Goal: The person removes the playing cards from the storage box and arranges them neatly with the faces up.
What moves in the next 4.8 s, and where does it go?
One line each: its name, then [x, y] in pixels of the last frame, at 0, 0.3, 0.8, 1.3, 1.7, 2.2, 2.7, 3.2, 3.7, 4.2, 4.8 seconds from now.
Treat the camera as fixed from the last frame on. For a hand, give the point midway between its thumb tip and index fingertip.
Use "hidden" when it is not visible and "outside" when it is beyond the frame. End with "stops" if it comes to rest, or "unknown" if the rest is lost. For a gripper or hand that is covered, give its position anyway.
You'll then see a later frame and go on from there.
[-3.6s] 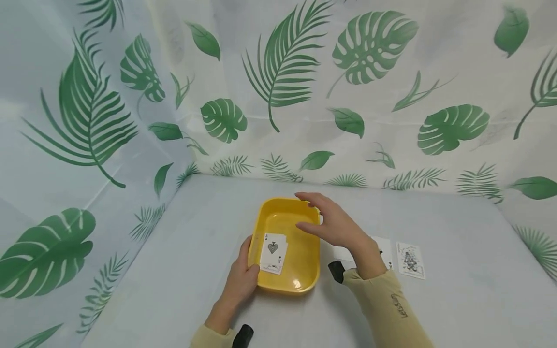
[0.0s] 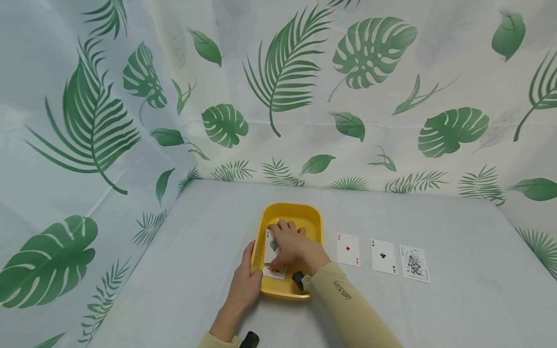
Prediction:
ace of spades card: [273, 246] [275, 240] [281, 230] [294, 225] [304, 223] [331, 223] [349, 234] [352, 257] [342, 278] stops
right hand: [277, 245] [278, 239] [283, 230] [294, 223] [303, 220] [328, 220] [344, 230] [347, 254] [336, 275] stops

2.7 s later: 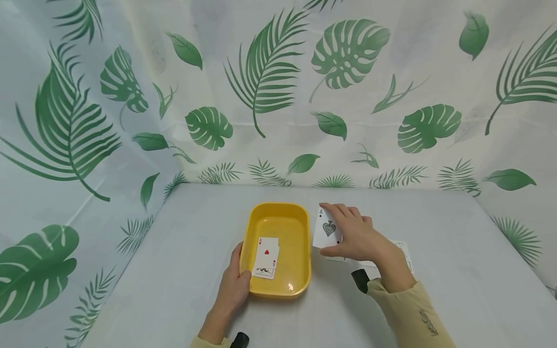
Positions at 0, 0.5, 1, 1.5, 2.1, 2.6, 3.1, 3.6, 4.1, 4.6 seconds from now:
ace of spades card: [328, 229] [333, 251] [325, 273] [324, 275] [323, 277] [317, 284] stops
right hand: [329, 227] [333, 250] [323, 272] [322, 274] [323, 273] [329, 257] [330, 237] [305, 227] [280, 223] [269, 227]

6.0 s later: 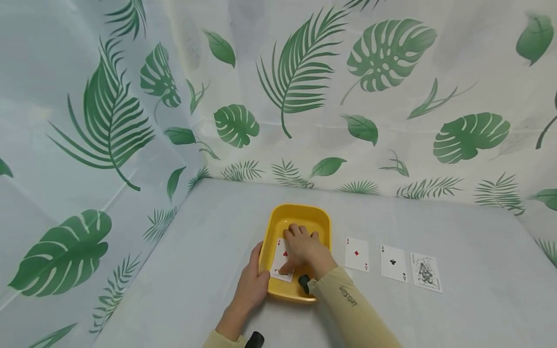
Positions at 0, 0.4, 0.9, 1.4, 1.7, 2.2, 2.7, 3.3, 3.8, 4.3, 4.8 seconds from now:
ace of hearts card: [284, 255] [283, 255] [283, 252] [284, 250] [287, 245] [295, 237] [318, 234] [345, 236] [370, 242] [388, 264] [381, 290]
right hand: [291, 250] [291, 250] [290, 252] [291, 252] [292, 246] [298, 237] [319, 233] [344, 233] [366, 239] [382, 261] [376, 289]

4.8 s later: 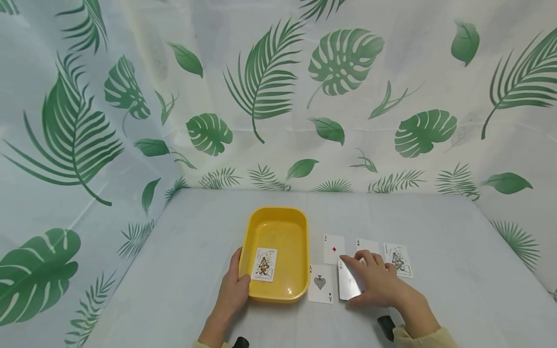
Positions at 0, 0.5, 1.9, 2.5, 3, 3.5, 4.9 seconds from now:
ace of hearts card: [351, 279] [352, 287] [340, 292] stops
right hand: [351, 280] [352, 286] [336, 249] [311, 232] [294, 229] [276, 228] [270, 261]

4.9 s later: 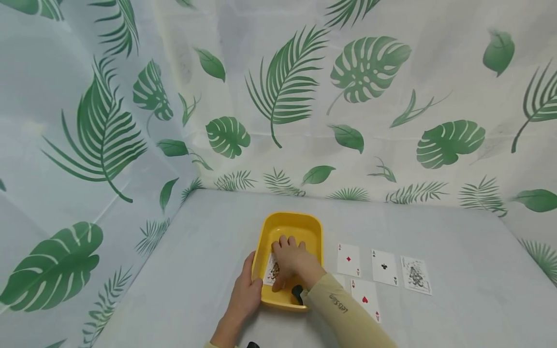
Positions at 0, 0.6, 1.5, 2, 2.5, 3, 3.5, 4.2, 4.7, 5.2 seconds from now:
colorful joker card: [272, 270] [273, 269] [281, 251] [290, 241] [304, 234] [325, 231] [357, 237] [384, 251] [398, 270] [408, 296]
right hand: [283, 267] [283, 267] [288, 251] [297, 240] [311, 232] [332, 229] [363, 236] [387, 250] [402, 269] [410, 292]

